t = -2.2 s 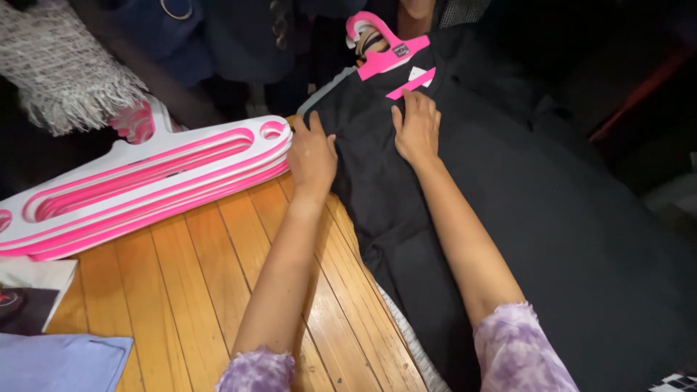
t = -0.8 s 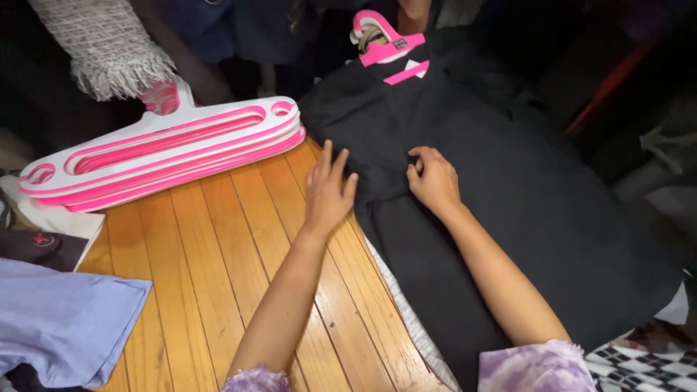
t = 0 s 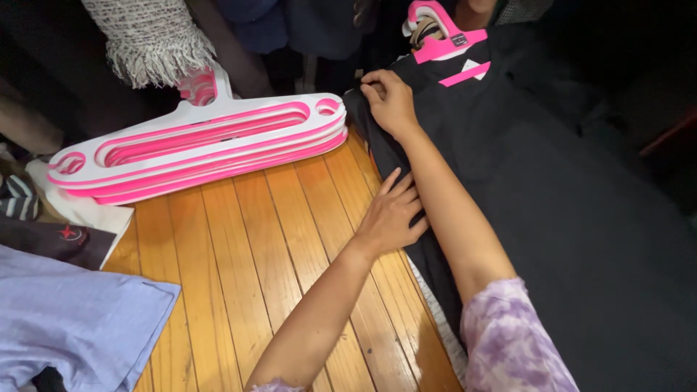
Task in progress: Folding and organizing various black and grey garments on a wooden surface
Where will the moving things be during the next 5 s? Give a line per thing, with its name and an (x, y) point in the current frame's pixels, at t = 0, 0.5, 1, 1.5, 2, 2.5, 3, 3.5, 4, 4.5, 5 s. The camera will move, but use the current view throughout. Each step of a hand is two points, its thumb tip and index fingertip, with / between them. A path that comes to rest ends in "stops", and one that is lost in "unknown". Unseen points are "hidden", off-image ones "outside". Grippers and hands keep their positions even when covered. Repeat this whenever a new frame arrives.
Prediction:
black t-shirt: (534, 207) (538, 229) stops
left hand: (428, 215)/(434, 196) (430, 210)/(434, 180) (442, 237)/(446, 202) (448, 237)/(444, 203) (537, 282)/(536, 242) (523, 310)/(527, 271) (347, 285)/(352, 245) outside outside outside outside
right hand: (364, 86)/(363, 81) (461, 164)/(472, 142) (507, 150)/(521, 133) (524, 186)/(542, 164) (592, 194)/(613, 182) (612, 228)/(636, 222) (484, 269)/(507, 238) (122, 306)/(95, 261) outside outside outside

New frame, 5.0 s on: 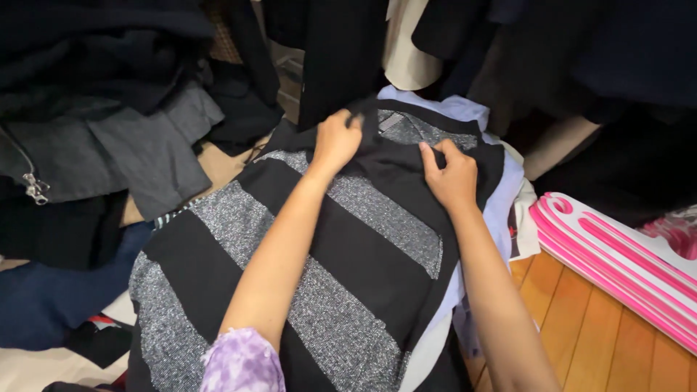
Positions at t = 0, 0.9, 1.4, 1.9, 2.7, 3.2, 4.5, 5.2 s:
black and grey striped top: (310, 256) (320, 252) (311, 254) (332, 253) (337, 294) (365, 337) outside outside
left hand: (360, 119)/(356, 118) (398, 144)/(368, 131) (344, 96)/(336, 89) (367, 111)/(368, 114) (372, 173)/(350, 165) (422, 165)/(413, 162) (550, 306)/(552, 277) (566, 367)/(521, 328)
right hand: (422, 147)/(431, 155) (457, 145)/(471, 142) (417, 158)/(438, 150) (487, 157)/(494, 158) (456, 219)/(467, 207) (538, 213)/(549, 207) outside outside

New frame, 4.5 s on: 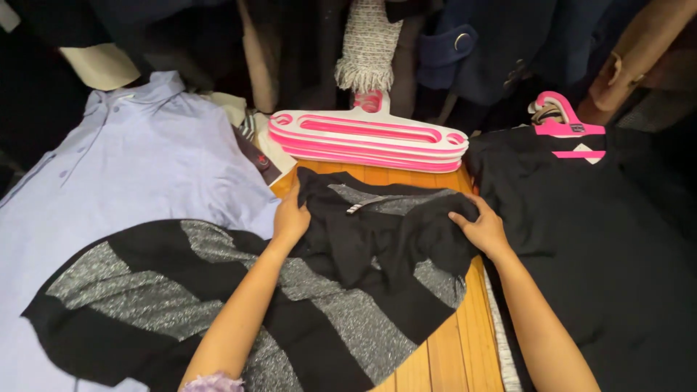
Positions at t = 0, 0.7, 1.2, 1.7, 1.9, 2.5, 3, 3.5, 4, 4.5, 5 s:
black and grey striped top: (300, 289) (306, 289) (323, 278) (321, 282) (326, 277) (356, 252) (364, 269) (370, 263) (363, 265) (358, 247) (360, 230)
left hand: (309, 198)/(304, 177) (330, 231)/(305, 226) (307, 198)/(285, 193) (307, 231)/(300, 223) (298, 221)/(293, 215) (303, 232)/(286, 227) (295, 273)/(276, 254) (316, 223)/(318, 205) (308, 248)/(289, 218) (290, 207)/(285, 204) (362, 289)/(364, 270)
right hand: (451, 213)/(465, 195) (408, 312)/(399, 261) (455, 252)/(439, 223) (383, 284)/(382, 282) (406, 273)/(396, 265) (403, 289)/(391, 255) (433, 294)/(423, 290) (462, 216)/(461, 207) (451, 244)/(456, 217) (442, 239)/(437, 231) (410, 302)/(408, 289)

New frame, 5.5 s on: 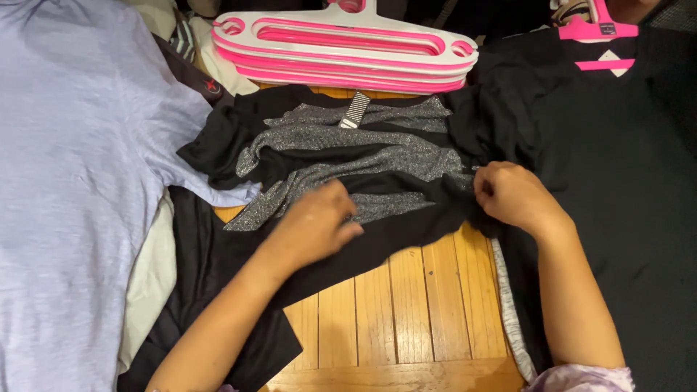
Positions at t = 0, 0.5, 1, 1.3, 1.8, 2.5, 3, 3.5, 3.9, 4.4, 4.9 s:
black and grey striped top: (348, 169) (348, 176) (347, 174) (349, 177) (351, 169) (347, 188) (352, 183) (357, 192) (355, 190) (360, 189) (361, 199)
left hand: (355, 230)/(351, 217) (357, 241)/(354, 233) (353, 237)/(350, 222) (275, 188)/(279, 177) (227, 169)/(235, 149) (199, 235)/(196, 214) (372, 234)/(358, 203) (327, 208)/(356, 177) (286, 178)/(304, 150) (264, 171)/(263, 165) (338, 232)/(343, 171)
right hand: (477, 196)/(477, 192) (404, 228)/(405, 219) (412, 211)/(411, 209) (437, 175)/(433, 172) (506, 150)/(498, 127) (491, 221)/(485, 198) (404, 222)/(404, 213) (392, 228)/(389, 187) (410, 220)/(408, 196) (443, 187)/(430, 170) (449, 204)/(423, 183)

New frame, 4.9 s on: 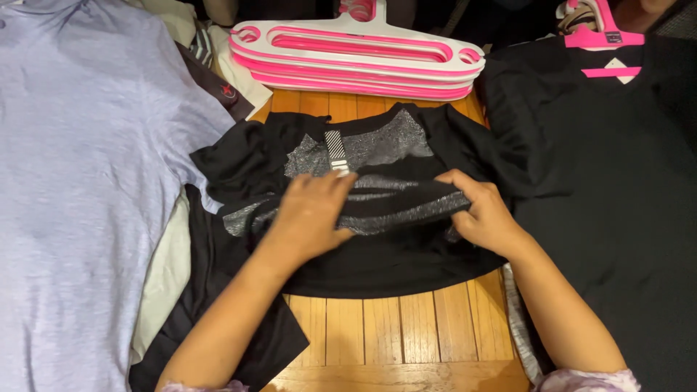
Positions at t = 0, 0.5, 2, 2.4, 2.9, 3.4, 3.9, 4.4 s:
black and grey striped top: (370, 201) (375, 208) (370, 222) (374, 227) (382, 232) (375, 222) (369, 217) (355, 214)
left hand: (347, 233)/(353, 174) (349, 219)/(357, 185) (375, 232)/(369, 215) (381, 276)/(362, 250) (349, 242)/(349, 224) (242, 193)/(265, 168) (307, 188)/(311, 166) (312, 177)/(318, 160)
right hand: (457, 207)/(431, 187) (459, 201)/(441, 171) (404, 243)/(393, 220) (420, 243)/(406, 222) (455, 226)/(456, 207) (503, 215)/(485, 190) (456, 189)/(449, 161) (396, 103)/(392, 81)

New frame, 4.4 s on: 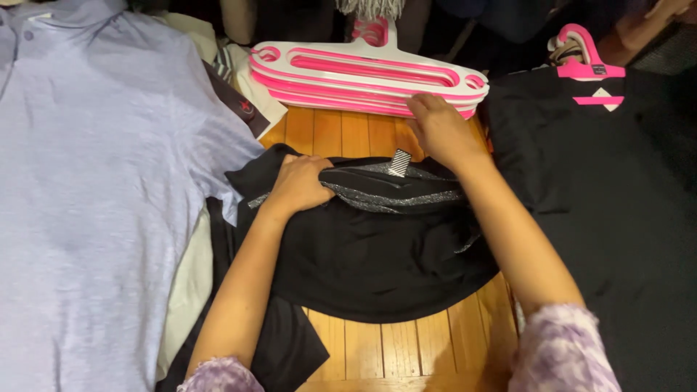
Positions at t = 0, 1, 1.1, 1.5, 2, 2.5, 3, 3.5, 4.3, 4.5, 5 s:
black and grey striped top: (370, 229) (371, 239) (370, 241) (370, 249) (373, 220) (383, 218) (383, 197) (377, 204) (383, 222) (387, 218) (384, 193)
white plastic hanger: (370, 51) (371, 160) (368, 190) (372, 194) (389, 278) (423, 187) (452, 181) (466, 213) (453, 232) (449, 233) (363, 85)
left hand: (329, 192)/(334, 176) (330, 185)/(333, 175) (335, 186)/(333, 179) (334, 190)/(333, 181) (323, 185)/(334, 178) (311, 177)/(338, 142) (277, 167)/(290, 132) (328, 158)/(317, 154) (395, 211)/(378, 194) (388, 197)/(369, 188) (331, 153)/(309, 141)
right hand: (409, 124)/(406, 103) (423, 202)/(411, 188) (409, 232)/(402, 216) (419, 211)/(417, 192) (419, 275)/(402, 249) (457, 198)/(461, 177) (479, 179)/(488, 165) (475, 189)/(483, 180) (457, 192)/(482, 163) (478, 183)/(480, 163) (539, 191)/(531, 143)

